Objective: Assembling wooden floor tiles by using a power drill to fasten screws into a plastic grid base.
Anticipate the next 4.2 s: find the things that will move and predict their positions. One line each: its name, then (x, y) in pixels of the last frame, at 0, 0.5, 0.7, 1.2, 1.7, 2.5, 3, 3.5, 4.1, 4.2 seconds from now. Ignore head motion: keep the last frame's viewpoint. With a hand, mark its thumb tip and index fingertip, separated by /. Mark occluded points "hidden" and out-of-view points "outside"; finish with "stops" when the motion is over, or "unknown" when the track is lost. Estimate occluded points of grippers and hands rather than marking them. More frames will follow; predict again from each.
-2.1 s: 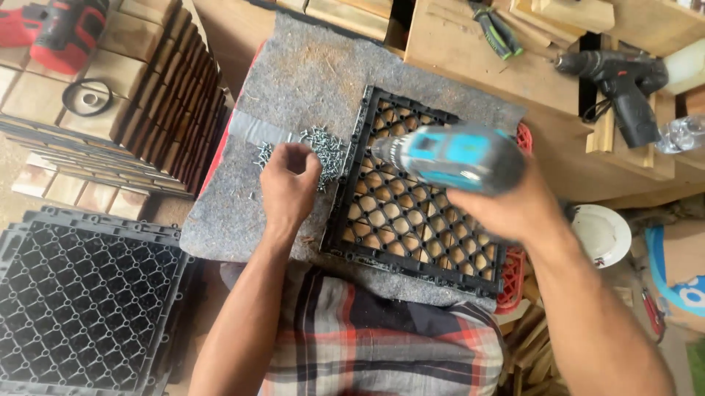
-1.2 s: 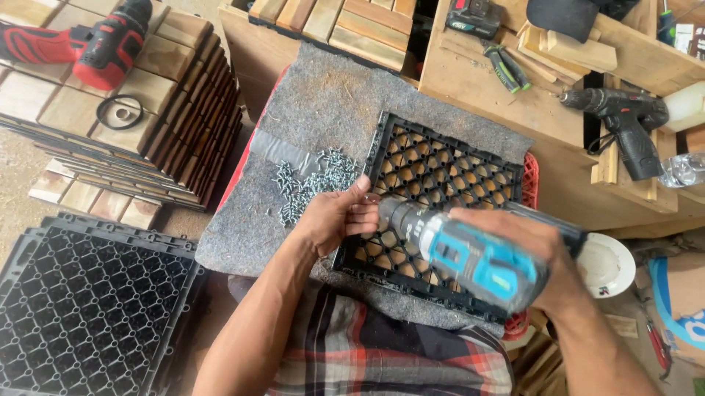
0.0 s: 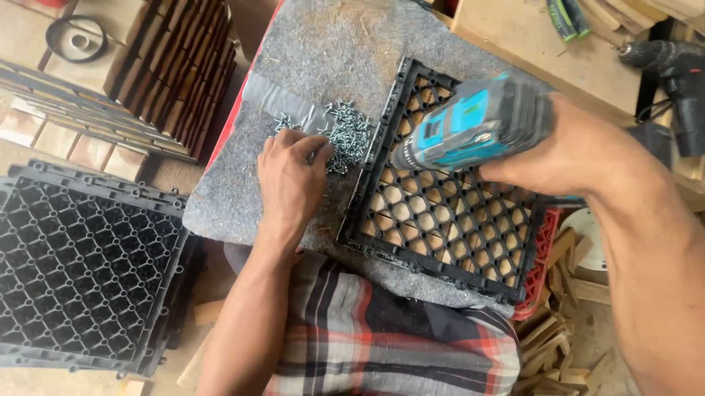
teal cordless drill: (476, 126) (554, 240) (549, 241) (556, 257) (521, 190) (447, 165) (541, 222) (606, 310) (594, 263) (588, 256)
small silver screw: hidden (396, 170) (395, 165) (397, 165) (388, 192) hidden hidden hidden hidden hidden
small silver screw: hidden hidden hidden hidden hidden hidden hidden (445, 199) (454, 226) (453, 226)
left hand: (330, 148)/(324, 137) (388, 170)/(397, 174) (385, 161)/(396, 171) (390, 149)/(395, 165) (340, 162)/(315, 138) (334, 154)/(330, 149) (378, 184)/(381, 168) (440, 187)/(448, 198) (406, 197)/(417, 180) (409, 194)/(416, 179)
right hand: (479, 175)/(466, 150) (504, 269)/(523, 242) (502, 264)/(517, 239) (532, 277)/(530, 223) (503, 239)/(502, 179) (466, 216)/(459, 172) (509, 255)/(513, 219) (578, 331)/(589, 292) (572, 302)/(576, 267) (569, 296)/(572, 258)

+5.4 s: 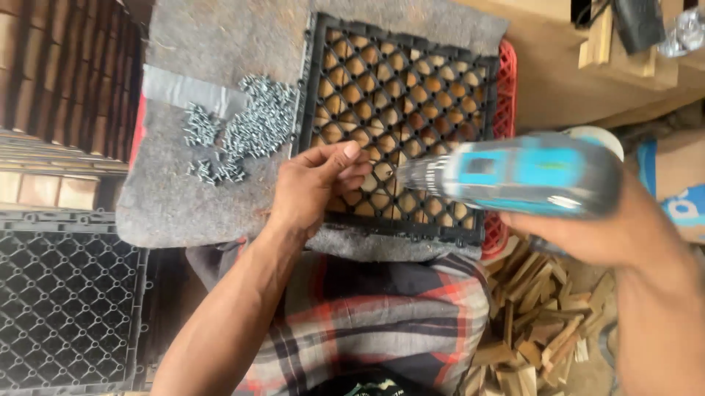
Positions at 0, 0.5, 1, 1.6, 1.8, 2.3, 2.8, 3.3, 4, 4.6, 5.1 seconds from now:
teal cordless drill: (520, 176) (536, 240) (537, 161) (474, 136) (470, 135) (518, 162) (517, 184) (502, 160) (452, 127) (476, 140) (584, 209)
small silver screw: hidden (380, 161) (394, 151) hidden hidden hidden hidden hidden hidden hidden hidden
left hand: (354, 148)/(360, 149) (375, 148)/(381, 161) (373, 152)/(359, 155) (394, 184)/(350, 110) (302, 127)/(284, 98) (216, 115)/(214, 118) (353, 118)/(360, 125) (310, 132)/(321, 113) (319, 133)/(322, 101) (361, 138)/(345, 136) (427, 123)/(426, 122)
right hand: (506, 225)/(501, 171) (529, 266)/(526, 192) (515, 204)/(513, 171) (484, 182)/(475, 157) (483, 183)/(479, 161) (504, 207)/(487, 136) (471, 208)/(490, 157) (486, 199)/(490, 138) (469, 176)/(449, 108) (476, 181)/(460, 140) (521, 231)/(545, 195)

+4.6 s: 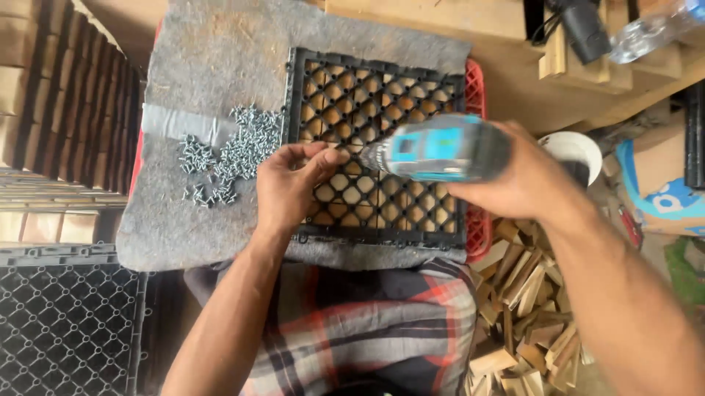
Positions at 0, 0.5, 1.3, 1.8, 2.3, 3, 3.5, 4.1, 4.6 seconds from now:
teal cordless drill: (441, 150) (546, 205) (547, 201) (545, 147) (515, 122) (516, 152) (599, 238) (572, 265) (578, 226)
small silver screw: hidden (404, 145) (438, 175) (443, 163) hidden hidden hidden hidden hidden
small silver screw: hidden hidden hidden hidden hidden hidden hidden (423, 167) (432, 192)
left hand: (337, 154)/(325, 154) (398, 138)/(399, 137) (420, 153)/(400, 167) (421, 205)/(389, 139) (347, 145)/(332, 113) (212, 153)/(206, 153) (376, 176)/(371, 167) (415, 157)/(419, 167) (387, 158)/(379, 146)
right hand: (444, 186)/(428, 151) (492, 230)/(510, 195) (540, 239)/(535, 200) (540, 199)/(534, 177) (523, 171)/(532, 168) (512, 216)/(489, 162) (512, 265)/(524, 261) (516, 265)/(524, 258) (533, 253)/(553, 253)

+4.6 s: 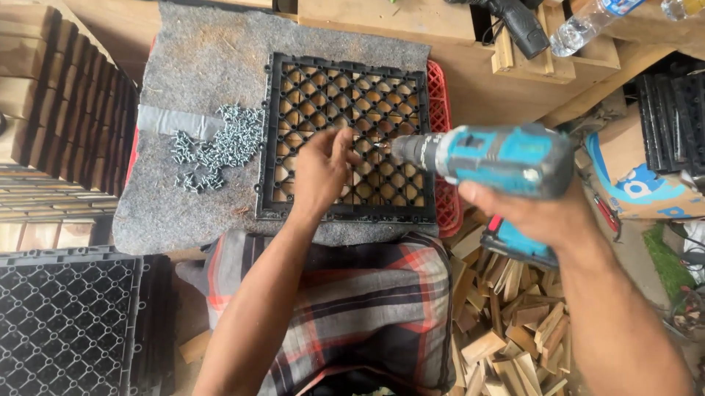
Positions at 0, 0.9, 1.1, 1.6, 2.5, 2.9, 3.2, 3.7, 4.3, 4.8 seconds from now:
teal cordless drill: (496, 158) (413, 95) (414, 92) (434, 125) (499, 169) (493, 178) (524, 190) (521, 95) (480, 77) (465, 67)
small silver screw: hidden hidden hidden hidden (382, 125) (385, 134) (407, 152) (432, 112) hidden hidden
left hand: (349, 133)/(345, 128) (335, 142)/(311, 113) (243, 146)/(196, 131) (203, 142)/(203, 145) (365, 125)/(369, 120) (379, 132)/(385, 135) (399, 153)/(405, 160) (434, 150)/(392, 94) stops
right hand: (464, 187)/(480, 186) (402, 142)/(409, 137) (405, 138)/(416, 138) (418, 166)/(416, 130) (458, 176)/(462, 206) (455, 188)/(456, 182) (500, 225)/(504, 156) (494, 129)/(507, 129) (467, 118)/(461, 99) (461, 109)/(461, 107)

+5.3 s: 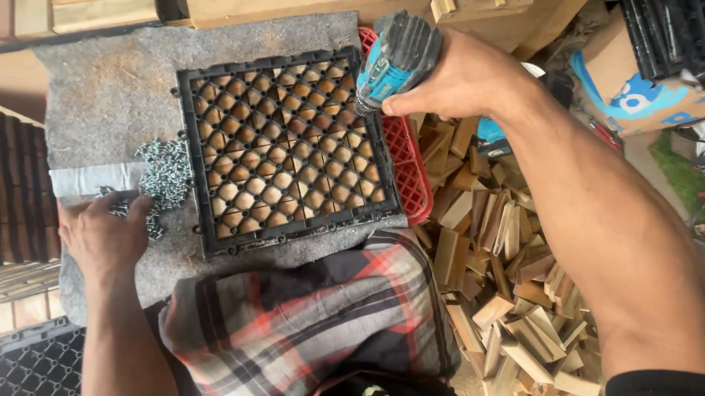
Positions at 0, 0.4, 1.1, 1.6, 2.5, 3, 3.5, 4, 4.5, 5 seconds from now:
teal cordless drill: (394, 61) (465, 109) (466, 157) (474, 108) (383, 25) (364, 26) (381, 79) (439, 197) (426, 183) (392, 152)
small silver screw: hidden hidden (341, 127) (340, 105) hidden hidden hidden hidden hidden hidden
small silver screw: hidden hidden hidden hidden hidden hidden hidden hidden (283, 153) (269, 140)
left hand: (147, 199)/(121, 191) (161, 184)/(153, 175) (335, 130)/(340, 126) (347, 121)/(362, 135) (346, 138)/(321, 104) (139, 205)/(107, 199) (97, 191)/(83, 204) (261, 160)/(273, 161) (267, 143)/(282, 147) (253, 138)/(292, 152)
right hand: (384, 109)/(386, 72) (435, 151)/(442, 125) (422, 188)/(424, 178) (444, 145)/(450, 129) (377, 74)/(387, 71) (361, 76)/(358, 59) (370, 129)/(376, 88) (401, 237)/(422, 230) (392, 214)/(406, 204) (381, 190)/(374, 137)

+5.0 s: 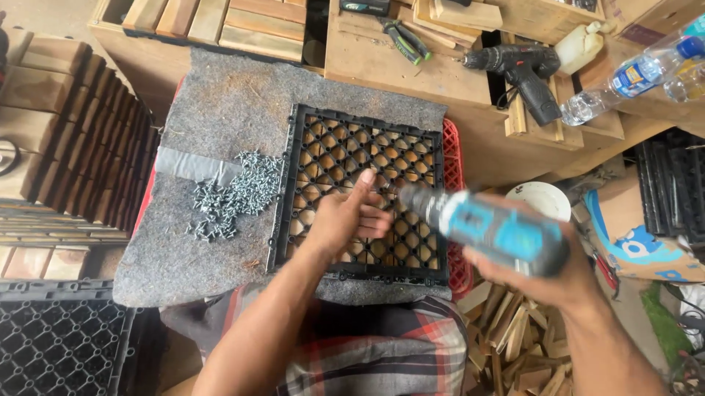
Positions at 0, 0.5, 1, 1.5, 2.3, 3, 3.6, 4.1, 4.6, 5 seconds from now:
teal cordless drill: (496, 231) (459, 116) (426, 91) (439, 133) (459, 211) (444, 145) (412, 119) (416, 132) (424, 192) (420, 159)
small silver screw: (387, 186) (380, 150) hidden hidden hidden hidden hidden hidden hidden hidden
small silver screw: hidden hidden hidden hidden (342, 173) (359, 165) hidden hidden hidden hidden
left hand: (373, 180)/(383, 199) (248, 187)/(216, 178) (252, 194)/(224, 180) (228, 175)/(222, 171) (331, 163)/(337, 174) (303, 189)/(312, 158) (303, 162)/(307, 152) (310, 156)/(309, 157) (305, 150)/(316, 166) (289, 156)/(293, 165)
right hand: (473, 259)/(483, 215) (433, 143)/(449, 142) (417, 128)/(418, 122) (420, 165)/(433, 132) (413, 224)/(432, 232) (420, 181)/(424, 159) (404, 159)/(418, 159) (392, 173)/(405, 147) (392, 214)/(397, 188) (397, 201)/(400, 164)

